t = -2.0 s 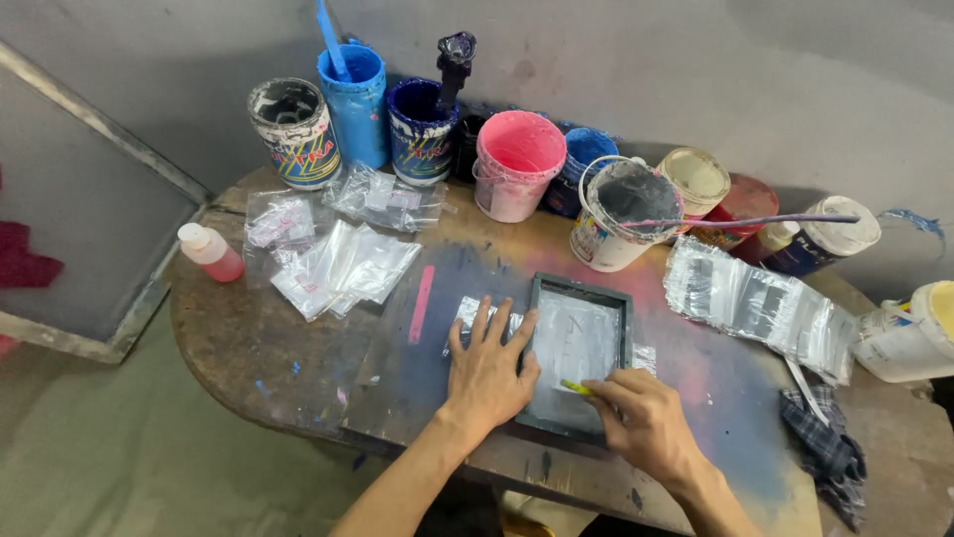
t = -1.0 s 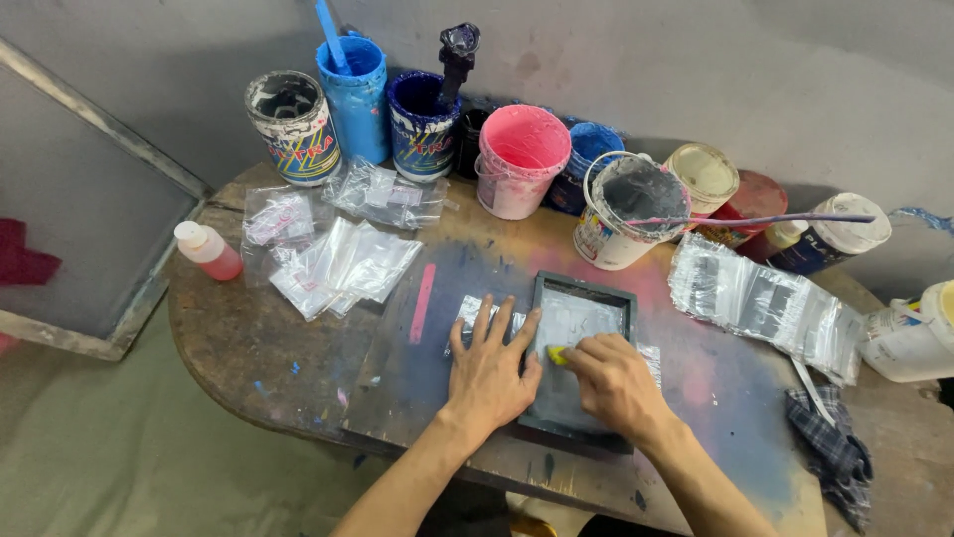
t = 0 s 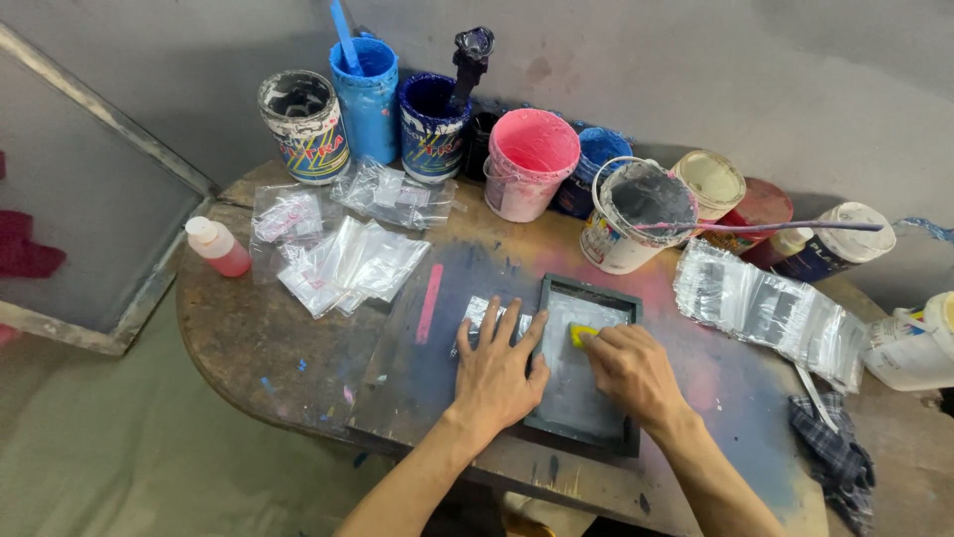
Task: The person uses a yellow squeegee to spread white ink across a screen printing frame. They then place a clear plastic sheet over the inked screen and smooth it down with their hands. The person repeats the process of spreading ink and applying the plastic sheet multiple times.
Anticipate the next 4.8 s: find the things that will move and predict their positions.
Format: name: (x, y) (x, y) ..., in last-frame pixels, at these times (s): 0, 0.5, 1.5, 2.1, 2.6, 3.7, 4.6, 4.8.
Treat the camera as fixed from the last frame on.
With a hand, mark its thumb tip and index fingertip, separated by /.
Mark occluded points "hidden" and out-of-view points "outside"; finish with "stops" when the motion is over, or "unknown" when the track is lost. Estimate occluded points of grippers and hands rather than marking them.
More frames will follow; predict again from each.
yellow squeegee: (581, 336) (584, 302) (594, 305) (591, 308) (601, 304) (572, 413) (590, 312) (589, 299)
right hand: (589, 340)/(586, 348) (596, 304)/(593, 308) (606, 306)/(604, 306) (603, 312)/(600, 310) (615, 308)/(612, 307) (579, 424)/(579, 430) (604, 315)/(601, 316) (603, 302)/(600, 303)

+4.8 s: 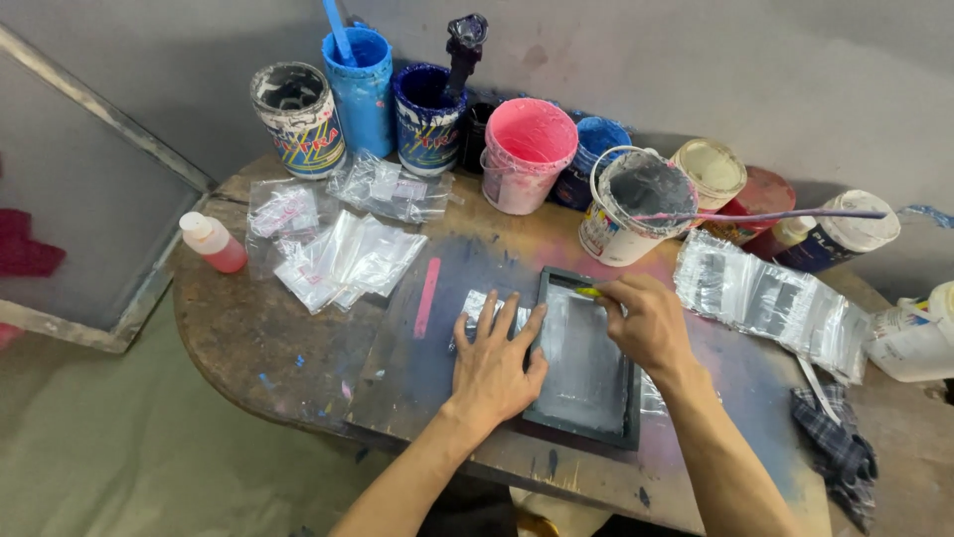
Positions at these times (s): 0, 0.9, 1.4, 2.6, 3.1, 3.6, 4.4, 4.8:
yellow squeegee: (587, 292) (572, 404) (569, 398) (632, 375) stops
left hand: (537, 353)/(543, 311) (537, 354)/(541, 307) (535, 354)/(541, 308) (538, 352)/(540, 308) (544, 355)/(527, 343) (543, 383)/(524, 367) stops
right hand: (601, 295)/(598, 296) (594, 409)/(582, 403) (582, 403)/(577, 399) (672, 397)/(668, 350) (642, 421)/(645, 415) (640, 431)/(636, 422) stops

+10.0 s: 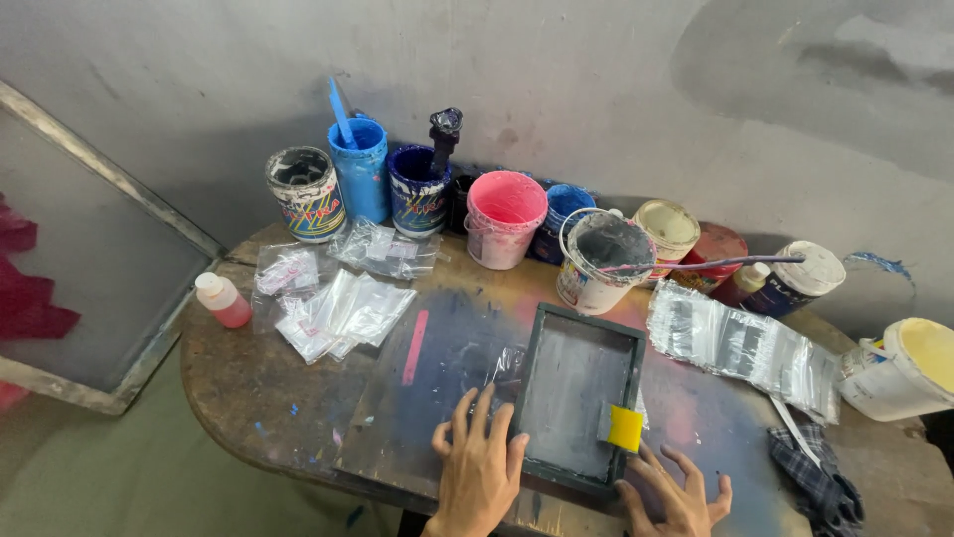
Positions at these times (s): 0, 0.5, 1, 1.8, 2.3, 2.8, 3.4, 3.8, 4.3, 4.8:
small dark screen printing frame: (578, 400) (576, 399) (573, 401) (573, 404) (569, 408) (480, 367) (500, 360) (516, 369) (519, 373) (521, 379)
clear plastic sheet strip: (484, 368) (484, 368) (484, 368) (480, 377) (609, 408) stops
left hand: (522, 436)/(512, 414) (522, 436)/(511, 416) (520, 436)/(511, 417) (520, 436)/(509, 416) (513, 439)/(505, 422) (426, 403)/(416, 388) (447, 388)/(439, 375) (465, 390)/(458, 380) (468, 395)/(460, 381) (470, 396)/(464, 384)
right hand: (618, 483)/(626, 461) (619, 486)/(630, 462) (661, 392)/(655, 374) (639, 387)/(637, 400) (662, 391)/(660, 379) (670, 443)/(667, 426) (647, 445)/(639, 411) (652, 450)/(648, 413) stops

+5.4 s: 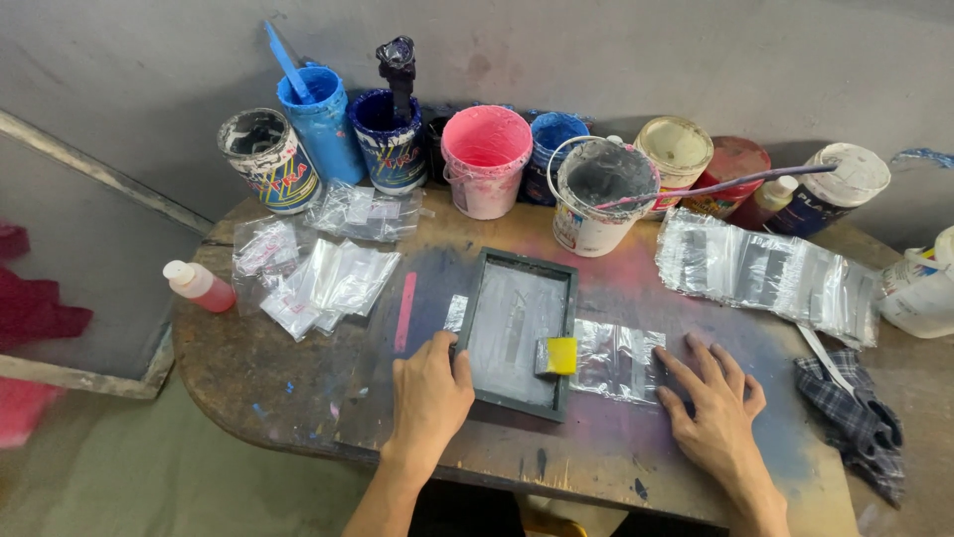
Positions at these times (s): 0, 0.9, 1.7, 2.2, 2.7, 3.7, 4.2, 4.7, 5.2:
yellow squeegee: (558, 355) (558, 355) (558, 355) (558, 355) (558, 355) (558, 355) (558, 355) (553, 355) (557, 334)
left hand: (462, 354)/(455, 339) (437, 351)/(459, 322) (448, 344)/(460, 314) (446, 343)/(461, 315) (447, 342)/(458, 314) (448, 343)/(460, 314) (446, 333)/(450, 301) (455, 341)/(463, 303) (458, 344)/(463, 303)
right hand: (663, 392)/(658, 353) (664, 395)/(659, 355) (663, 399)/(660, 358) (670, 395)/(670, 349) (555, 426)/(559, 394) (565, 424)/(555, 408) (573, 416)/(580, 386) (557, 350)/(576, 355) (564, 327)/(568, 348)

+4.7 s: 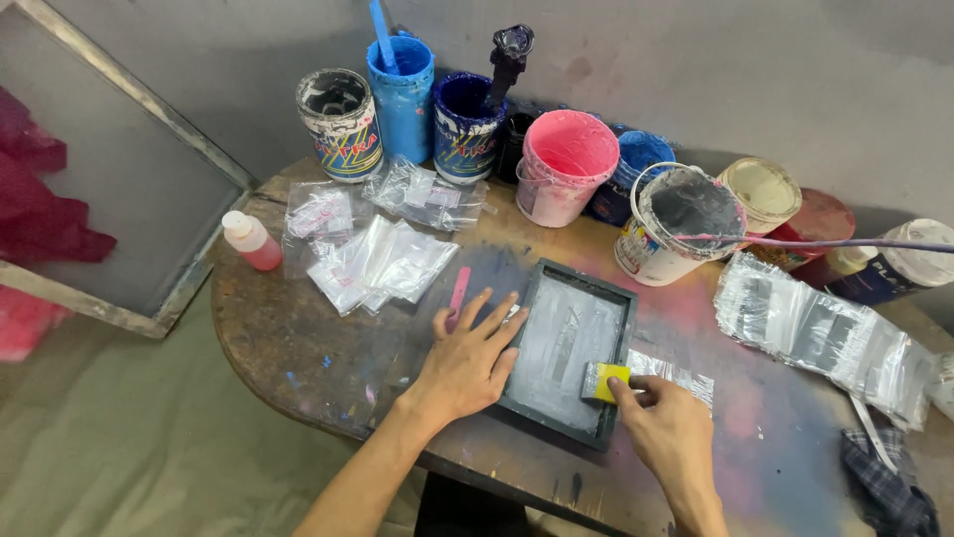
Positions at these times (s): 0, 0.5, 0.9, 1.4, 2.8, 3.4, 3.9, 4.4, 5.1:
yellow squeegee: (607, 382) (617, 361) (580, 312) (570, 351) (546, 360) (574, 314) (570, 352) (565, 351) (565, 343)
right hand: (616, 379)/(629, 386) (628, 357)/(626, 378) (591, 316)/(591, 311) (586, 356)/(577, 361) (573, 365)/(557, 364) (586, 314)/(583, 316) (582, 352)/(578, 351) (574, 355)/(569, 355) (592, 349)/(573, 348)

